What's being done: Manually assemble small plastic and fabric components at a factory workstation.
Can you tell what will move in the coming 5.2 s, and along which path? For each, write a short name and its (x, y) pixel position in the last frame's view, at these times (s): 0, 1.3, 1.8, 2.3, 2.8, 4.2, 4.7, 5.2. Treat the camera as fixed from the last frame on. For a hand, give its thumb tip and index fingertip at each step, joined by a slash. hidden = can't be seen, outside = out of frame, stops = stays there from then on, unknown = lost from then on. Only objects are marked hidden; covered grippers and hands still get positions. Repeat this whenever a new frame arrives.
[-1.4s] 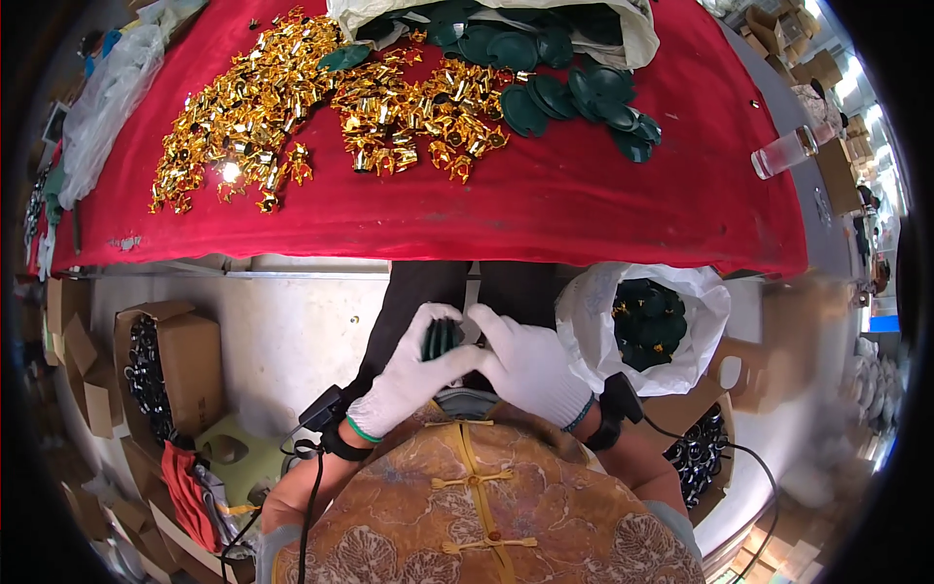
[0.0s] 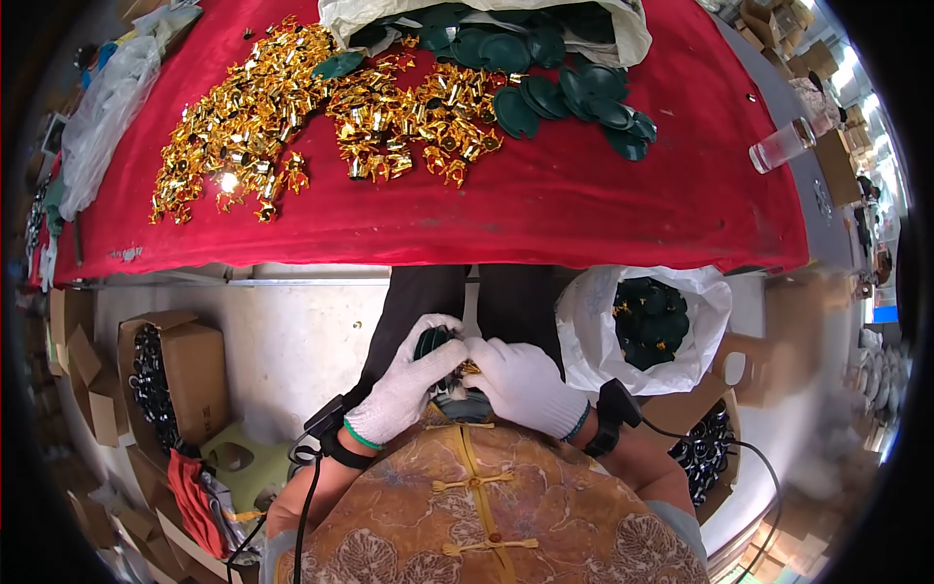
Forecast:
stack of dark green plastic discs: (435, 349) (439, 356) (443, 369) (434, 356) (443, 359) (438, 353) (447, 357) (434, 351)
left hand: (456, 348)/(462, 330) (470, 371)/(458, 337) (478, 391)/(462, 343) (456, 355)/(457, 330) (482, 384)/(466, 344) (471, 369)/(463, 334) (482, 378)/(467, 330) (465, 369)/(455, 328)
right hand: (464, 384)/(468, 352) (463, 371)/(469, 357) (469, 356)/(461, 354) (464, 380)/(463, 343) (473, 359)/(469, 358) (468, 362)/(464, 341) (467, 353)/(467, 330) (478, 370)/(455, 345)

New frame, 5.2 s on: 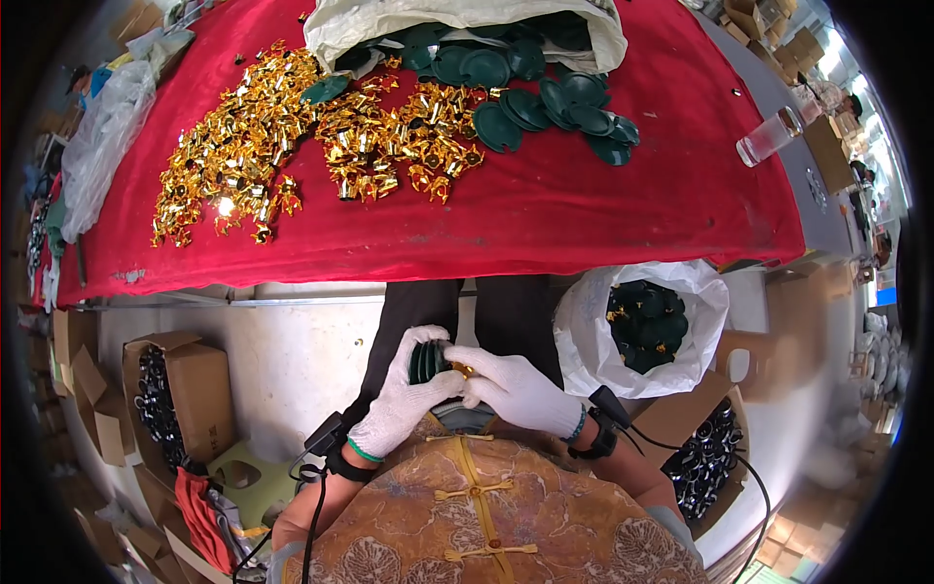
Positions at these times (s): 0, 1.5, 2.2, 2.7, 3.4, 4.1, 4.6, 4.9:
small gold plastic clip: (463, 369) (464, 367) (463, 375) (459, 375) (456, 377) (467, 350) (473, 346) (473, 343)
left hand: (460, 380)/(449, 341) (452, 373)/(449, 339) (448, 373)/(451, 342) (444, 369)/(447, 339) (444, 365)/(447, 339) (447, 381)/(461, 347) stops
right hand: (473, 381)/(450, 357) (465, 365)/(464, 353) (462, 369)/(458, 359) (457, 367)/(465, 361) (454, 382)/(453, 361) (464, 357)/(470, 346) (471, 353)/(471, 342) (474, 348)/(472, 335)

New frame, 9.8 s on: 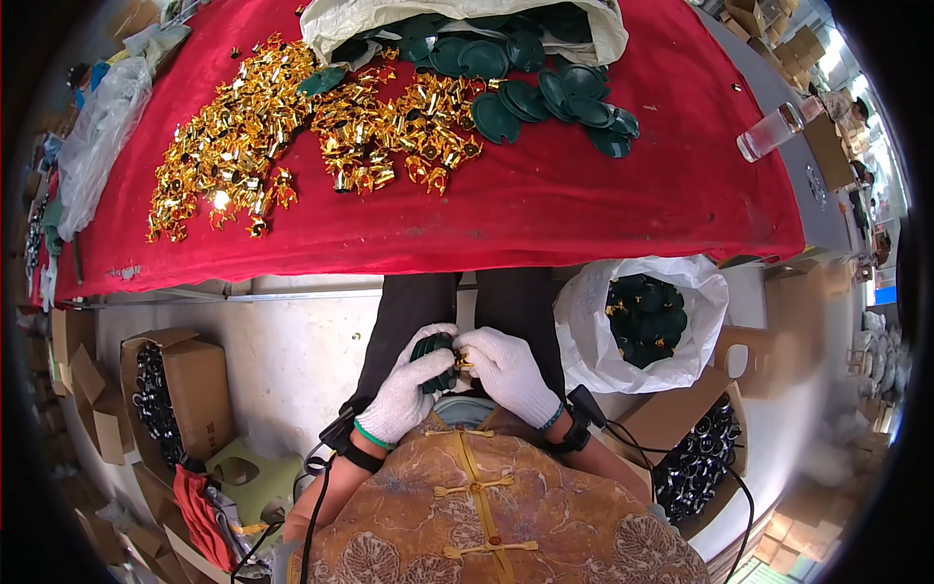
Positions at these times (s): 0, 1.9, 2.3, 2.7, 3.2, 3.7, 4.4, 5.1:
left hand: (446, 356)/(454, 331) (444, 361)/(452, 326) (447, 363)/(455, 323) (450, 364)/(452, 320) (454, 368)/(459, 320) (457, 367)/(455, 324) (462, 371)/(457, 329) (465, 367)/(461, 331)
right hand: (467, 351)/(459, 345) (462, 378)/(449, 343) (457, 371)/(457, 345) (459, 372)/(458, 342) (462, 367)/(459, 339) (461, 370)/(460, 341) (466, 365)/(464, 346) (467, 361)/(464, 348)

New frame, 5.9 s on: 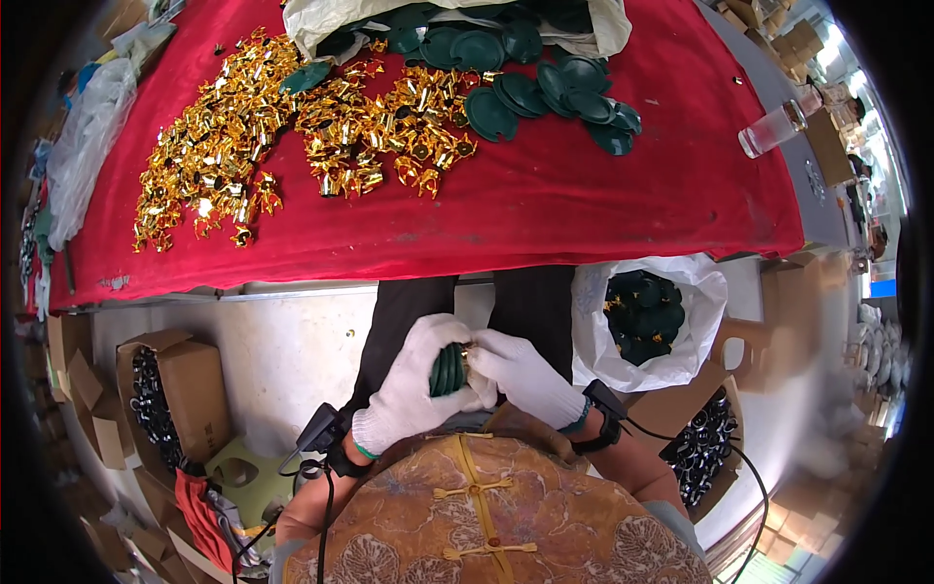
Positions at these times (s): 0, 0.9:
stack of dark green plastic discs: (448, 369) (426, 358)
left hand: (473, 392)/(473, 345) (459, 392)/(449, 331)
right hand: (474, 356)/(463, 362) (459, 371)/(458, 344)

